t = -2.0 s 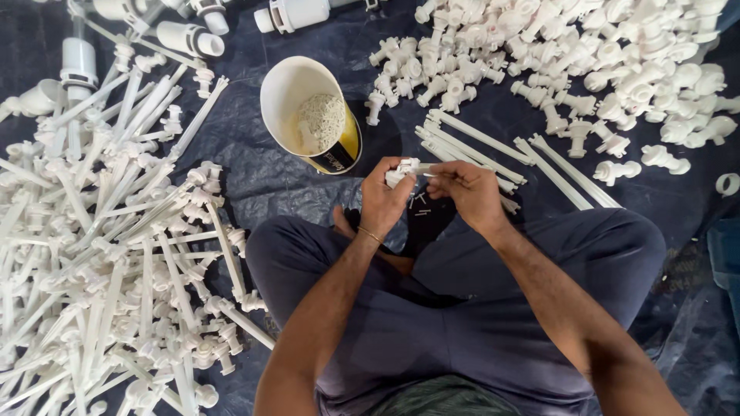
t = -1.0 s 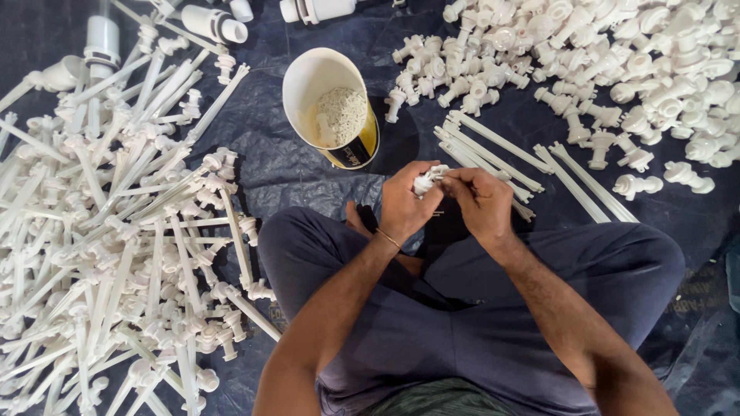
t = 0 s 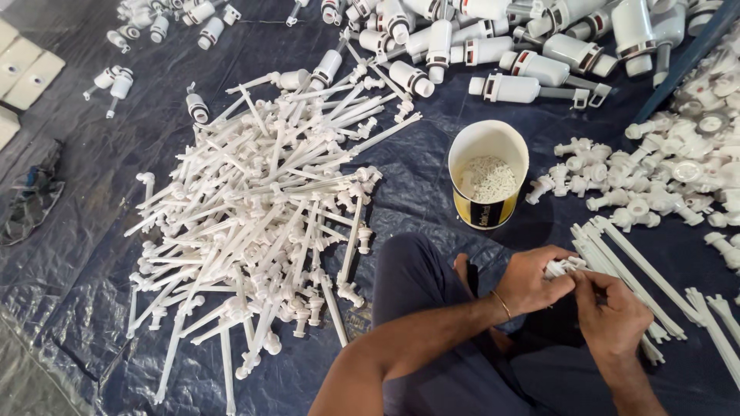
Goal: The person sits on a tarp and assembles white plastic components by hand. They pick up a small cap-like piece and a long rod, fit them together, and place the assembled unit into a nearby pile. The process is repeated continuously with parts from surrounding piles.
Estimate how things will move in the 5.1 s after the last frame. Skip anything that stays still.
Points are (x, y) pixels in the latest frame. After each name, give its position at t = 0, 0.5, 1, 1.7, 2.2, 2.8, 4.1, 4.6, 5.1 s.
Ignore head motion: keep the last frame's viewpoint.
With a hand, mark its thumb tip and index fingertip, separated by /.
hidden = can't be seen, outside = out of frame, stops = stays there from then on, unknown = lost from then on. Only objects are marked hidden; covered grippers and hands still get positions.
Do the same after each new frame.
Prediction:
white plastic valve cap: (560, 268) (564, 271) (571, 271) (576, 264) (567, 273) hidden (556, 238) (574, 214) (411, 168)
long white plastic rod: (580, 263) (580, 265) (630, 262) (633, 240) hidden hidden (588, 255) (619, 244) (517, 179)
left hand: (573, 276)/(571, 257) (577, 281)/(575, 258) (576, 284)/(582, 255) (575, 274)/(574, 260) (591, 282)/(575, 280) (599, 301)/(577, 279) (569, 247)/(560, 248) (534, 206)/(554, 221) (509, 212)/(519, 220)
right hand: (578, 273)/(587, 275) (579, 275)/(591, 279) (588, 276)/(596, 280) (589, 274)/(593, 279) (577, 295)/(591, 278) (587, 285)/(586, 277) (600, 288)/(604, 268) (647, 273)/(661, 259) (646, 267)/(624, 253)

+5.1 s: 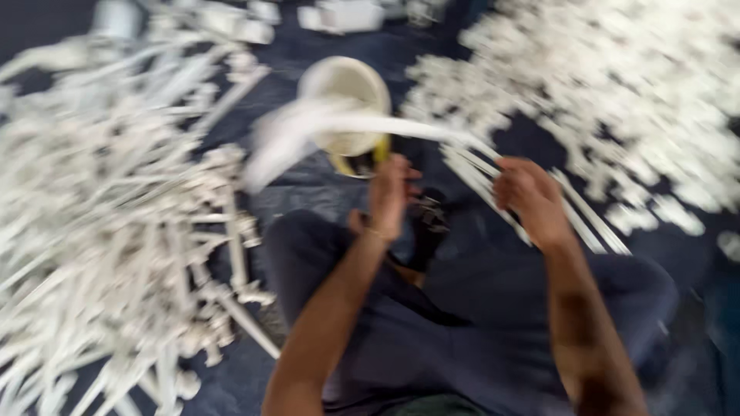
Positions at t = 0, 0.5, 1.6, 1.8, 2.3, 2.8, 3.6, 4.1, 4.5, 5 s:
white plastic valve cap: (283, 139) (227, 277) stops
long white plastic rod: (399, 127) (238, 336) stops
white plastic valve cap: hidden hidden (418, 196) (423, 194) (436, 194) (448, 205) (452, 215) (416, 183) (421, 187) (438, 200)
long white plastic rod: hidden (487, 178) (496, 194) (494, 186) (503, 196) (511, 223) (528, 232) (477, 169) (484, 175) (499, 191)
small white pin: hidden hidden hidden hidden hidden hidden hidden hidden (443, 230) (453, 199)
left hand: (400, 161)/(411, 165) (404, 159)/(414, 161) (427, 178)/(427, 170) (435, 185)/(434, 170) (450, 190)/(445, 172) (460, 217)/(460, 194) (461, 222)/(463, 217) (424, 188)/(423, 182) (433, 191)/(431, 184) (449, 203)/(449, 192)
right hand: (527, 183)/(506, 173) (498, 198)/(504, 183) (485, 180)/(481, 182) (485, 189)/(490, 181) (485, 198)/(484, 185) (452, 236)/(482, 201) (451, 222)/(482, 216) (444, 230)/(452, 222) (448, 229)/(454, 221) (464, 198)/(464, 192)

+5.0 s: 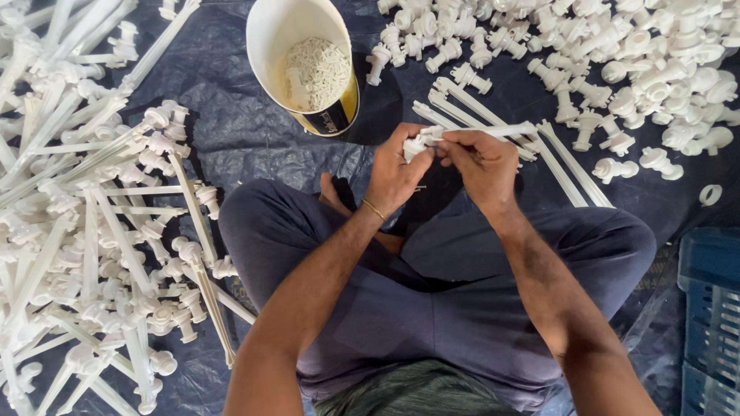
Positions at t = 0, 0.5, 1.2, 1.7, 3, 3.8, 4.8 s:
white plastic valve cap: (416, 146) (426, 152) (434, 151) hidden hidden hidden hidden
long white plastic rod: (483, 132) (468, 118) (489, 179) (545, 105) hidden hidden hidden
white plastic valve cap: (471, 77) (471, 77) (471, 77) (471, 77) (411, 132) (417, 145) (379, 118)
long white plastic rod: (462, 129) (462, 129) (462, 129) (462, 129) (463, 134) (490, 154) (455, 101)
left hand: (429, 149)/(428, 135) (439, 160)/(432, 130) (446, 173)/(446, 128) (393, 109)/(363, 79) (396, 111)/(404, 106) (444, 153)/(445, 133) (393, 121)/(389, 112)
right hand: (445, 143)/(445, 135) (441, 146)/(449, 148) (440, 157)/(450, 155) (509, 113)/(521, 93) (454, 112)/(441, 113) (430, 168)/(452, 140) (415, 176)/(413, 173)

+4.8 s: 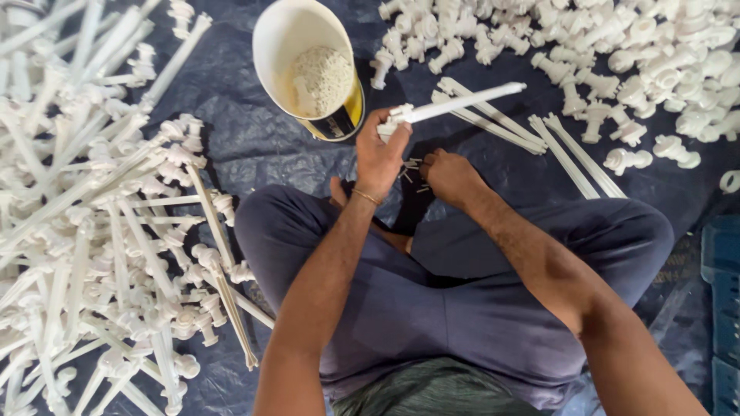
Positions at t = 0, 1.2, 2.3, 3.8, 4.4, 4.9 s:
white plastic valve cap: (392, 124) (433, 134) hidden hidden hidden hidden
long white plastic rod: (465, 101) (479, 110) (515, 142) hidden hidden hidden
white plastic valve cap: hidden hidden hidden hidden (409, 110) (424, 121)
long white plastic rod: (486, 125) (486, 125) (486, 125) (522, 124) (502, 110) (496, 134)
left hand: (404, 125)/(401, 116) (450, 146)/(438, 117) (421, 112)/(383, 78) (461, 160)/(460, 112) (420, 105)/(416, 93) (448, 124)/(445, 104)
right hand: (430, 178)/(428, 175) (451, 136)/(454, 136) (482, 130)/(489, 123) (487, 96)/(492, 90) (478, 102)/(487, 79) (434, 150)/(455, 114)

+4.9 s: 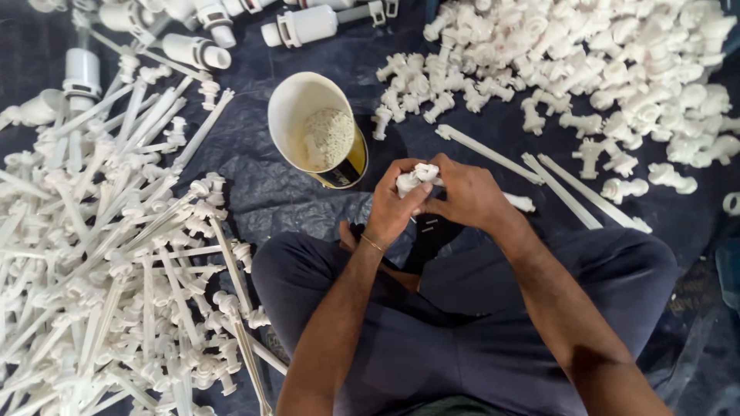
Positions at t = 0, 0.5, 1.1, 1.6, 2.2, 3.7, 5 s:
white plastic valve cap: (408, 181) (416, 190) (417, 191) (418, 190) (386, 171) (421, 188) (422, 194)
long white plastic rod: (476, 188) (494, 190) (500, 194) (504, 193) (448, 145) (446, 136) (483, 196)
left hand: (430, 182)/(425, 165) (431, 193)/(432, 180) (431, 194)/(433, 187) (431, 192)/(435, 187) (398, 170)/(394, 165) (433, 189)/(418, 166) (445, 204)/(425, 164)
right hand: (419, 206)/(435, 173) (421, 204)/(444, 182) (423, 205)/(451, 186) (423, 206)/(451, 183) (443, 228)/(439, 219) (431, 183)/(441, 181) (425, 198)/(434, 191)

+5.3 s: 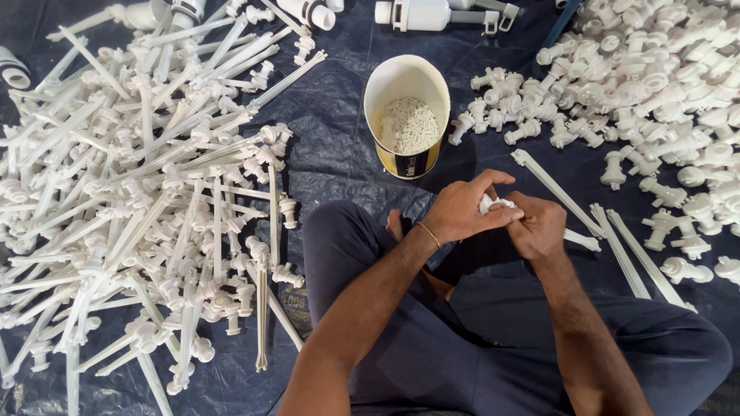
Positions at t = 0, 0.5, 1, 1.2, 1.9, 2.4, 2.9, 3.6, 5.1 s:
long white plastic rod: (261, 318) (261, 318) (261, 318) (261, 318) (275, 297) hidden hidden hidden hidden
long white plastic rod: (552, 229) (615, 168) (201, 301) (51, 349) (51, 349) (51, 349) (51, 349) (51, 349) hidden
long white plastic rod: (558, 193) (558, 193) (558, 183) (562, 176) (572, 170) (572, 170) (572, 170) (572, 170) (522, 172)
white rod with cap attached: (283, 318) (283, 318) (283, 318) (283, 318) (309, 308) hidden hidden hidden hidden
left hand: (517, 217)/(507, 178) (487, 167)/(470, 144) (494, 182)/(489, 167) (481, 180)/(475, 164) (291, 242)/(253, 245) (109, 211)/(9, 235) (305, 156)/(283, 105) (182, 218)/(178, 209) (537, 144)/(538, 127)
right hand: (503, 204)/(505, 209) (581, 172)/(598, 155) (541, 179)/(542, 178) (536, 186)/(539, 186) (525, 195)/(527, 195) (528, 186)/(530, 185) (525, 186)/(529, 185) (518, 188)/(521, 185) (555, 194)/(567, 170)

